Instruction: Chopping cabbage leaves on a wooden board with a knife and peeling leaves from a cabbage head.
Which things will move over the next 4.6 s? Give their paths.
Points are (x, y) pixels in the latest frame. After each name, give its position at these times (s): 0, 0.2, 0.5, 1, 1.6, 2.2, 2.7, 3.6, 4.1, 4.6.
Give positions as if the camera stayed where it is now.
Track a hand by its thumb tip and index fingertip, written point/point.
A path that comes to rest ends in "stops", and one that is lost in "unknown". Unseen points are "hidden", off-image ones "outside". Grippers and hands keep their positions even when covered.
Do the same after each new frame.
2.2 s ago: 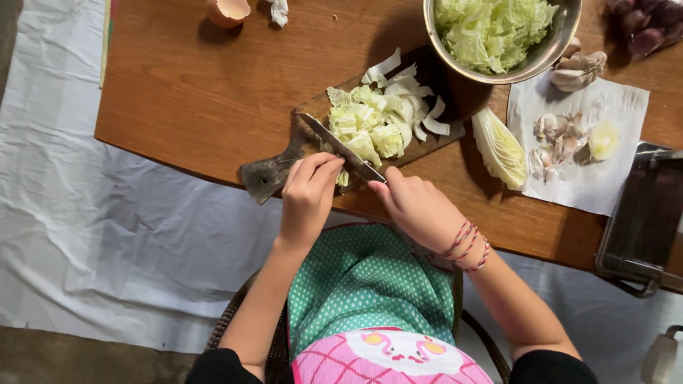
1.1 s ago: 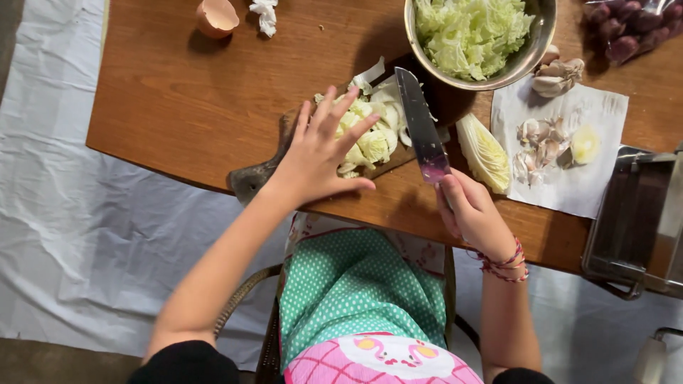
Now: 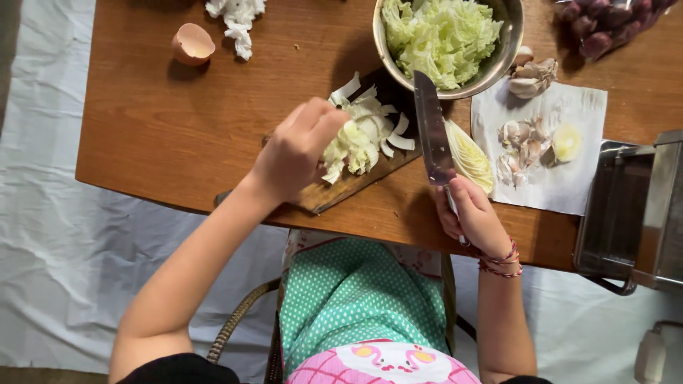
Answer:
kitchen knife: (439, 160) (452, 160) (455, 158) (450, 157) (456, 155) (457, 154) (456, 155) (476, 154) stops
handful of chopped cabbage leaves: (337, 139) (395, 71) (447, 28) (445, 35) hidden hidden hidden hidden hidden hidden
handful of chopped cabbage stalks: (372, 119) (372, 119) (372, 119) (372, 119) (372, 119) (372, 119) (385, 134) (447, 70) (488, 23) (481, 16)
left hand: (346, 140)/(344, 120) (394, 56)/(397, 44) (457, 33)/(439, 21) (448, 41)/(447, 9) (476, 11)/(432, 21) (410, 165)/(386, 100) (400, 150)/(399, 137) (431, 49)/(432, 61) (470, 32)/(473, 9) unknown
right hand: (456, 182)/(432, 194) (466, 184)/(442, 199) (466, 181)/(446, 196) (463, 180)/(444, 197) (466, 180)/(446, 195) (470, 177)/(448, 195) (471, 178)/(448, 194) (483, 172)/(462, 193) stops

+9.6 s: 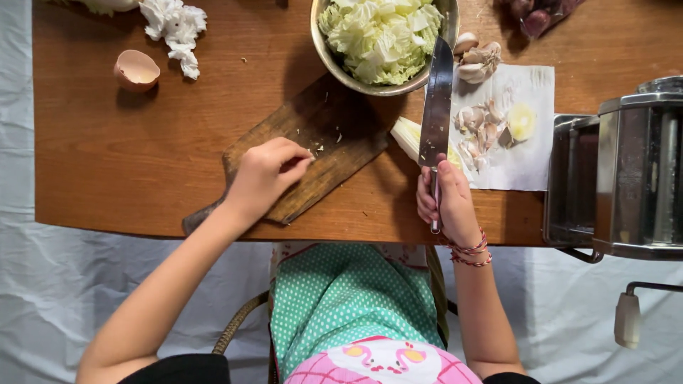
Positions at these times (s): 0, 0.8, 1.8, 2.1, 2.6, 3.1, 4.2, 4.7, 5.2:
kitchen knife: (434, 140) (437, 140) (533, 139) (521, 136) (514, 132) (471, 141) (392, 134) (383, 131) (383, 131)
small napa cabbage heart (bunch of leaves): (413, 140) (413, 140) (431, 145) (340, 146) (310, 155) (309, 142) (325, 142) (312, 143) (303, 159)
left hand: (309, 161)/(309, 158) (386, 2)/(378, 5) (411, 161)/(408, 143) (328, 167)/(332, 133) (286, 158)/(304, 140) (284, 143)/(278, 134) (320, 164)/(302, 149) (294, 166)/(294, 155) (313, 163)/(287, 144)
right hand: (446, 161)/(426, 181) (441, 162)/(427, 184) (515, 172)/(477, 175) (508, 168)/(473, 174) (503, 163)/(471, 170) (456, 177)/(438, 187) (395, 156)/(415, 144) (310, 165)/(335, 152) (341, 147)/(326, 139)

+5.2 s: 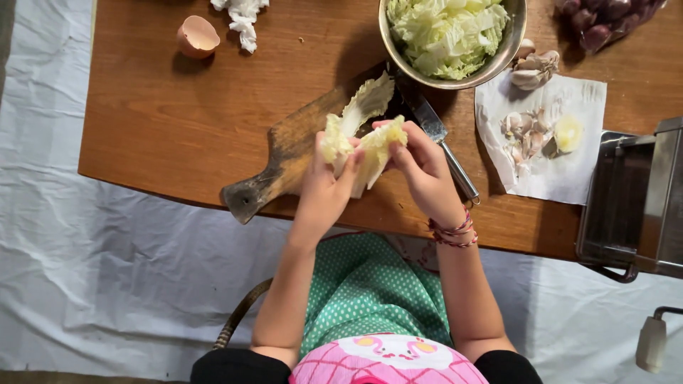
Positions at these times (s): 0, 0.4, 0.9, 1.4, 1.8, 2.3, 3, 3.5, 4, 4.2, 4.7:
small napa cabbage heart (bunch of leaves): (352, 149) (354, 135) (353, 131) (326, 141) (319, 154) (307, 157) (306, 170) (321, 146) (309, 147) (299, 151) (301, 139)
small cabbage core: hidden (341, 250) (341, 250) (341, 250) (339, 256) (336, 264) (367, 182) (349, 109) (308, 103) stops
large cabbage leaf: (369, 99) (369, 99) (369, 99) (369, 99) (369, 99) (369, 99) (369, 99) (360, 112) (353, 122) (350, 126) (347, 93)
small cabbage leaf: hidden hidden (390, 126) (391, 155) stops
left hand: (364, 154)/(337, 133) (361, 154)/(345, 143) (362, 153)/(351, 144) (336, 152)/(321, 151) (339, 165)/(332, 168) (331, 174)/(321, 155) (360, 187)/(334, 181) (323, 165)/(323, 148) (312, 163)/(306, 153) (310, 158)/(302, 150) (316, 153)/(298, 131)
right hand: (394, 141)/(379, 132) (367, 146)/(375, 124) (397, 137)/(389, 124) (349, 226)/(351, 221) (333, 260)/(327, 249) (338, 274)/(325, 262) (367, 196)/(378, 179) (361, 116)/(357, 98) (340, 100)/(339, 90) (362, 134)/(360, 107) (341, 118)/(342, 128)

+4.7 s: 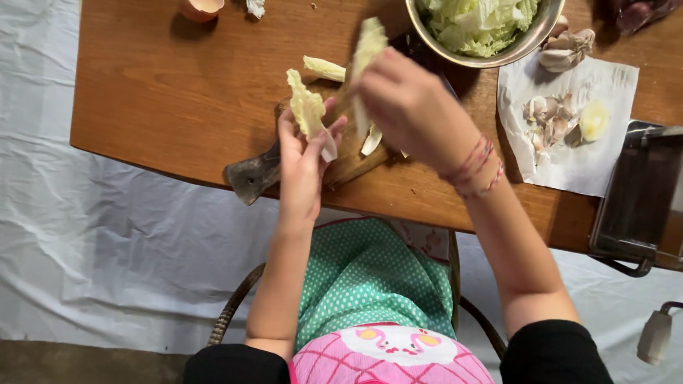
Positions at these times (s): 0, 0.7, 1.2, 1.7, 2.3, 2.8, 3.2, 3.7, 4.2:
small napa cabbage heart (bunch of leaves): (309, 112) (343, 106) (305, 105) (352, 104) (329, 109) (336, 109) (352, 102) (351, 101) (326, 102)
large cabbage leaf: (368, 59) (348, 100) (369, 88) hidden hidden hidden hidden hidden hidden
small cabbage leaf: (417, 130) (417, 130) (417, 130) (417, 130) (417, 130) (417, 130) (417, 130) (417, 130) (418, 149)
left hand: (325, 129)/(307, 104) (337, 138)/(328, 99) (327, 122)/(340, 108) (358, 120)/(339, 139) (338, 126)/(337, 110) (342, 126)/(337, 136) (352, 120)/(341, 135) (373, 130)/(363, 131) (336, 121)/(328, 129)
right hand: (357, 89)/(358, 100) (339, 121)/(347, 91) (379, 90)/(393, 95) (368, 118)/(375, 104) (418, 97)/(413, 88) (408, 98)/(410, 97) (373, 131)/(383, 95) (372, 130)/(371, 103) (425, 158)/(433, 140)

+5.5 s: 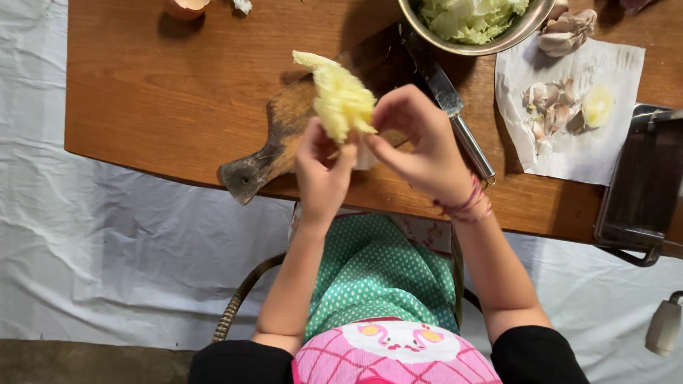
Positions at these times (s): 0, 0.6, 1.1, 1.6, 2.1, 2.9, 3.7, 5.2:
kitchen knife: (449, 102) (449, 102) (449, 102) (449, 102) (449, 102) (449, 102) (449, 102) (418, 125)
small napa cabbage heart (bunch of leaves): (344, 108) (303, 100) (312, 117) (341, 116) (339, 125) (344, 125) (369, 107) (376, 110)
left hand: (354, 132)/(347, 129) (314, 120)/(308, 117) (337, 147)/(315, 120) (381, 166)/(341, 110) (354, 139)/(324, 111) (370, 151)/(361, 87) (358, 115)/(365, 109) (375, 127)/(380, 118)
right hand: (364, 137)/(370, 114) (359, 130)/(358, 110) (351, 124)/(349, 116) (374, 127)/(368, 90) (365, 128)/(355, 101) (375, 115)/(363, 103) (399, 123)/(421, 104) (415, 158)/(428, 160)

